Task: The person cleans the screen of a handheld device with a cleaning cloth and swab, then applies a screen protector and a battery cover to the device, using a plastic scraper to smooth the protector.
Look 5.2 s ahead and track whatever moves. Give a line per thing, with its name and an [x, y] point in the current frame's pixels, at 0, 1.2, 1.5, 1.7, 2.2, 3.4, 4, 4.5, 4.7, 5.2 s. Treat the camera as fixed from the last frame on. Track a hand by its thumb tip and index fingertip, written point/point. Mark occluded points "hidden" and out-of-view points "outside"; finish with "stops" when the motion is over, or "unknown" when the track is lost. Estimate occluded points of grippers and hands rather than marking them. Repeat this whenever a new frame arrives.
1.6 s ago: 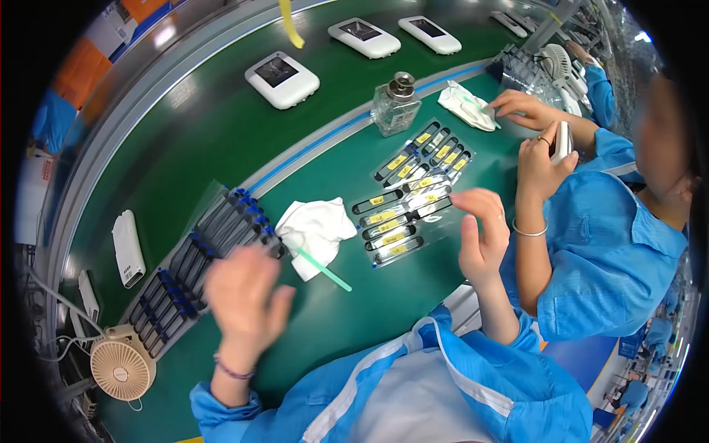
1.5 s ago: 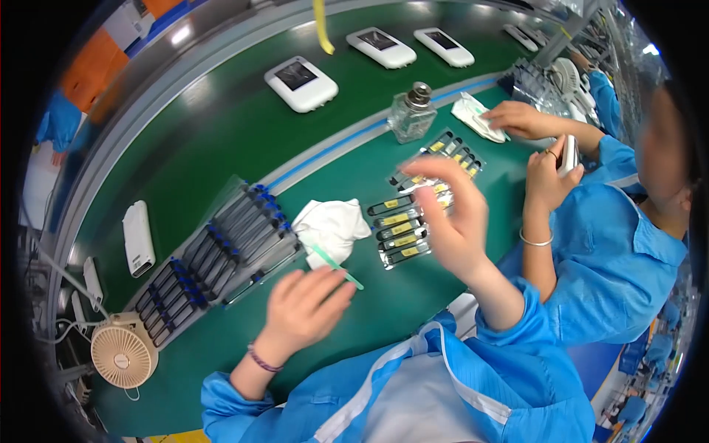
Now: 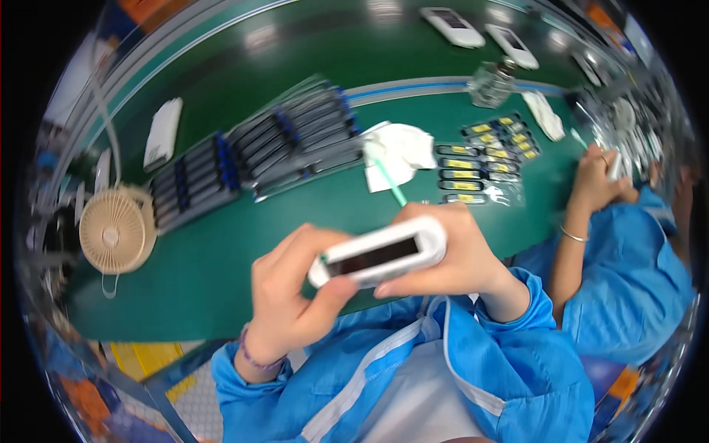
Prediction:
white handheld device: [379, 254] [507, 185] [512, 194] [507, 206] [303, 229] [296, 242] [301, 227] [283, 257] [280, 282] [307, 264]
white cleaning cloth: [398, 153] [398, 153] [398, 153] [398, 153] [394, 150] [529, 119] [509, 79] [293, 227] [282, 252] [359, 216]
left hand: [358, 275]/[351, 251] [305, 101]/[294, 111] [305, 103]/[284, 112] [299, 94]/[274, 88] [268, 287]/[230, 247] [265, 281]/[237, 251] [288, 281]/[254, 246] [354, 289]/[308, 215] [353, 291]/[316, 234] [363, 298]/[320, 245]
right hand: [385, 296]/[389, 250] [461, 249]/[492, 181] [492, 290]/[508, 180] [502, 283]/[510, 184] [401, 184]/[420, 181] [574, 88]/[571, 100] [534, 68]/[533, 66] [378, 307]/[372, 255] [365, 310]/[367, 262] [402, 223]/[379, 179]

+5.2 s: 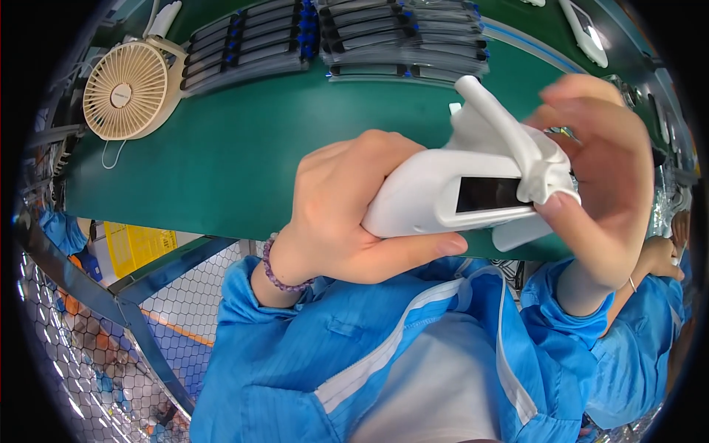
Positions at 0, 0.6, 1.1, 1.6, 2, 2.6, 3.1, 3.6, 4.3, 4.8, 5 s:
white handheld device: [460, 193] [449, 182] [455, 200] [453, 198] [458, 192] [453, 187] [439, 189] [464, 190] [439, 170] [457, 192] [454, 195]
white cleaning cloth: [518, 155] [514, 138] [507, 150] [525, 155] [541, 164] [522, 175] [495, 176] [517, 218] [447, 197] [554, 196] [580, 196]
left hand: [458, 257]/[432, 164] [454, 237]/[420, 150] [477, 251]/[468, 170] [458, 245]/[429, 169] [456, 247]/[421, 158] [450, 255]/[424, 146] [458, 231]/[431, 163] [465, 242]/[437, 165] [458, 224]/[439, 161] [453, 237]/[422, 156] [452, 246]/[422, 155]
right hand: [558, 192]/[561, 127] [521, 223]/[531, 205] [520, 216]/[541, 194] [544, 212]/[561, 169] [543, 250]/[577, 228] [537, 221]/[548, 191] [544, 252]/[570, 219] [541, 214]/[540, 189] [471, 254]/[480, 204] [551, 224]/[573, 192] [616, 212]/[635, 202]

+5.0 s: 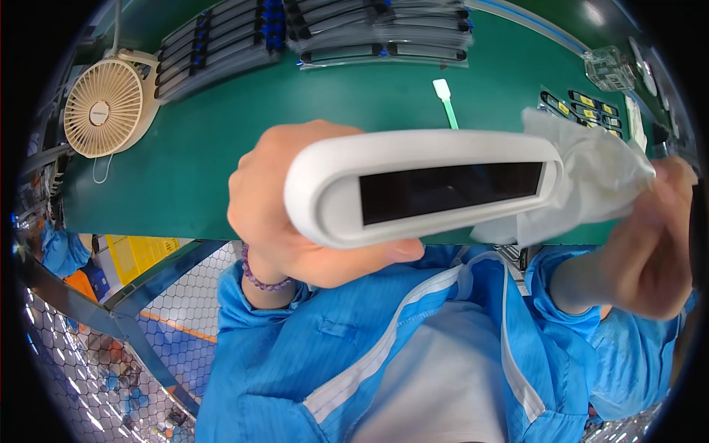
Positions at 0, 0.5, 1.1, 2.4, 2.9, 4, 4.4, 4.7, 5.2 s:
white handheld device: [423, 186] [434, 204] [448, 193] [437, 204] [457, 219] [336, 143] stops
white cleaning cloth: [582, 177] [569, 164] [561, 149] [511, 142] [600, 98] [516, 73] stops
left hand: [432, 242]/[382, 142] [430, 296]/[386, 157] [441, 260]/[386, 146] [444, 236]/[417, 167] [439, 246]/[418, 178] outside outside outside outside
right hand: [626, 195]/[647, 184] [642, 222]/[650, 211] [629, 243]/[638, 189] [539, 245]/[584, 163] unknown

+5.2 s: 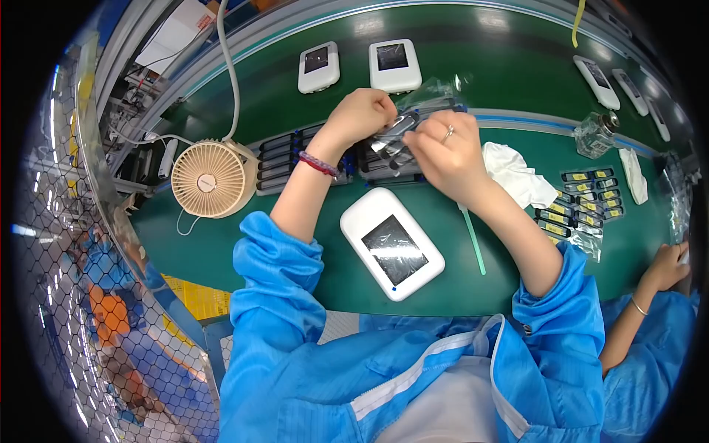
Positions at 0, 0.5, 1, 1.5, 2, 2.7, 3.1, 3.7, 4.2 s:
white handheld device: [392, 244] [392, 244] [412, 238] [420, 219] [411, 230] [415, 240] [421, 232] [426, 230] [428, 233]
clear plastic sheet of screen protectors: [419, 124] [402, 139] stops
black-rimmed oblong screen protector: [401, 131] [399, 243] [443, 221] [418, 216] [394, 224] [378, 223] [374, 224] [387, 225] [378, 233]
clear backing film strip with blue tab: hidden hidden hidden hidden hidden [388, 263] [353, 277] [372, 267] [350, 290]
left hand: [394, 119]/[394, 118] [370, 290]/[341, 238] [402, 265]/[378, 215] [407, 267]/[361, 185] [401, 284]/[369, 210] [403, 265]/[362, 220] [389, 271]/[363, 217] [397, 277]/[369, 215] [368, 254]/[335, 232]
right hand: [411, 141]/[418, 141] [436, 236]/[432, 242] [518, 224]/[511, 228] [480, 201]/[473, 195] [536, 260]/[541, 253] [360, 282]/[366, 279] [333, 315]/[334, 306] [426, 283]/[435, 249] [453, 263]/[451, 204]

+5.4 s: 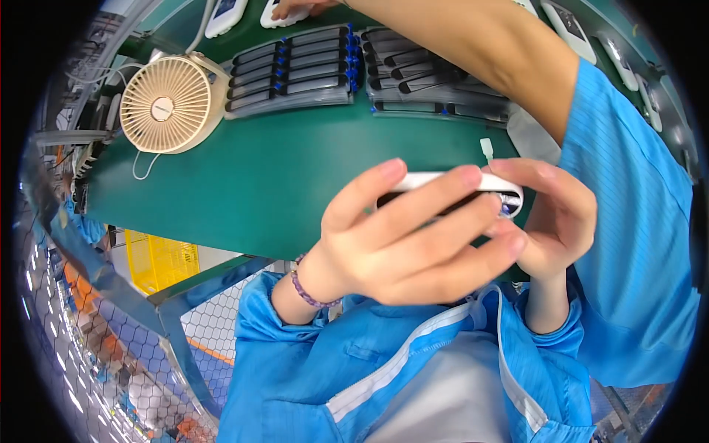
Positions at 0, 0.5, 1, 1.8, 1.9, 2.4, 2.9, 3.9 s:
white handheld device: [454, 194] [467, 213] [399, 163] outside stops
white handheld device: [227, 14] [227, 14] [227, 14] [182, 31] [201, 21] outside [452, 14] [557, 263]
green swab with white tip: [487, 152] [487, 152] [487, 152] [487, 152] [487, 152] [487, 152] [504, 163] [542, 165]
black-rimmed oblong screen protector: [460, 204] [497, 255] [368, 84] [284, 16] stops
left hand: [474, 232]/[501, 238] [435, 238]/[442, 246] [394, 149]/[367, 49] [234, 13]/[217, 5] [223, 17]/[213, 3] outside [386, 90]/[362, 46] [449, 310]/[479, 187]
right hand: [479, 225]/[523, 168] [514, 201]/[528, 211] [493, 201]/[518, 135] [556, 238]/[577, 228] [558, 236]/[578, 226] [547, 236]/[559, 229] [489, 156]/[487, 153] [502, 279]/[534, 217]

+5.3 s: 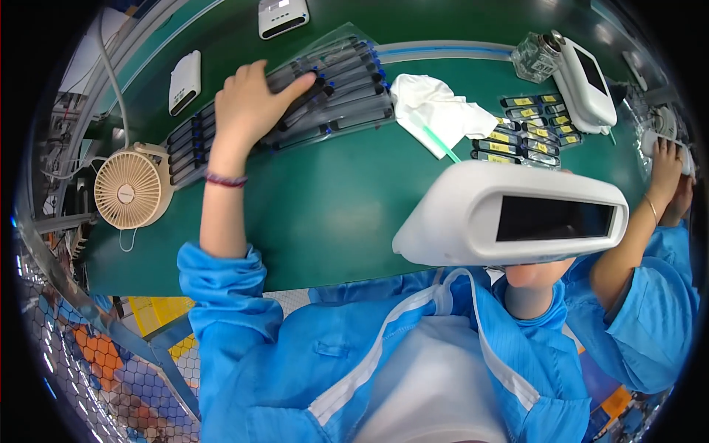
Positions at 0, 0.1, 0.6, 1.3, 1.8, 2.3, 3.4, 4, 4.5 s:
white handheld device: [512, 215] [511, 222] [393, 260] [344, 183] [344, 183] [363, 203] [334, 172] [342, 179] [341, 177]
clear plastic sheet of screen protectors: [312, 75] [312, 75] [298, 70] [269, 244] [285, 212] [275, 209] stops
black-rimmed oblong screen protector: hidden hidden hidden [268, 258] [272, 265] [416, 196] [386, 188] [372, 198] [368, 196]
left hand: [307, 85]/[261, 65] [301, 97]/[257, 72] [250, 71]/[242, 68] [248, 239]/[237, 232] [260, 218]/[250, 217] [387, 276]/[356, 210] [361, 234]/[310, 155] [356, 241]/[313, 165] [352, 237]/[309, 167]
right hand: [506, 288]/[560, 173] [512, 290]/[556, 174] [406, 260]/[400, 226] [313, 251]/[294, 240] [292, 269]/[297, 276] [448, 203]/[437, 202] [489, 171]/[471, 149] [455, 176]/[452, 165] [420, 215]/[434, 216]

